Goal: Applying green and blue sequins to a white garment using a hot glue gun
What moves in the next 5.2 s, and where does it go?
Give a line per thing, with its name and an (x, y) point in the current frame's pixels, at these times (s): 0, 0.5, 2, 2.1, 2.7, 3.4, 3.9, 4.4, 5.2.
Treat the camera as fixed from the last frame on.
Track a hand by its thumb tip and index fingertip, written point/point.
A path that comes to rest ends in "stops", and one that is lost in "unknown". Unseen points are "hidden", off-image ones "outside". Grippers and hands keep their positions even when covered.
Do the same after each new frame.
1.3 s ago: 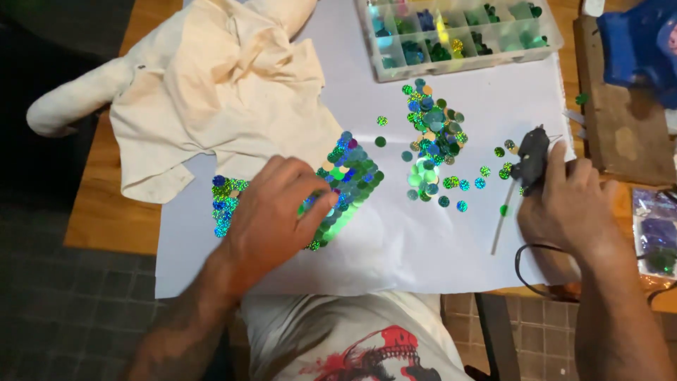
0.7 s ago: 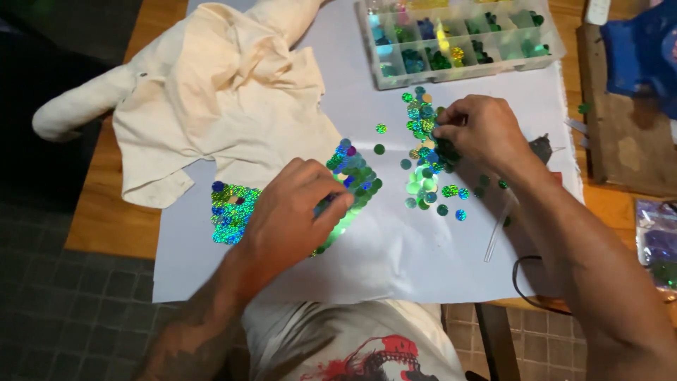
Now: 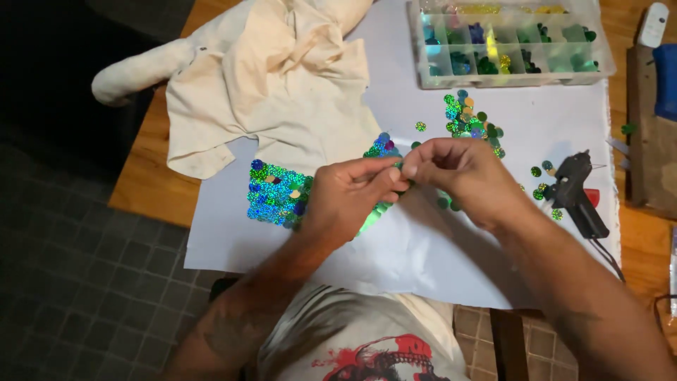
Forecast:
blue-green sequin: (400, 166) (361, 173) (339, 168) (339, 168) hidden hidden hidden hidden hidden
dark green sequin: (417, 146) (417, 146) (417, 146) (417, 146) (417, 146) (410, 146) (392, 155) (353, 147) (353, 156)
left hand: (398, 176)/(400, 162) (359, 178)/(361, 168) (305, 172)/(323, 174) (311, 174)/(328, 176) (321, 170)/(343, 176) (341, 174)/(359, 168) (365, 161)/(360, 155) (345, 153)/(338, 143) (313, 160)/(322, 153)
right hand: (402, 172)/(400, 166) (365, 177)/(373, 159) (364, 145)/(376, 123) (391, 133)/(407, 122) (428, 142)/(426, 130) (417, 152)/(422, 148) (396, 163)/(397, 158) (353, 147)/(382, 135) (353, 162)/(357, 144)

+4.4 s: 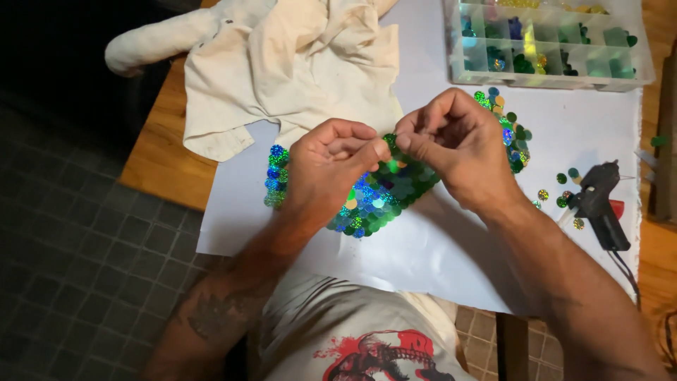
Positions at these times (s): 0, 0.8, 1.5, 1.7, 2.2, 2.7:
dark green sequin: (389, 142) (383, 150) (379, 155) stops
left hand: (384, 148)/(375, 137) (341, 152)/(352, 145) (342, 184)/(376, 159) (340, 179)/(376, 158) (359, 161)/(383, 152) (381, 154)/(386, 144)
right hand: (391, 142)/(425, 132) (380, 156)/(386, 138) (473, 132)/(487, 138) (493, 147)/(500, 140) (507, 181)/(501, 169) (497, 163)/(496, 169)

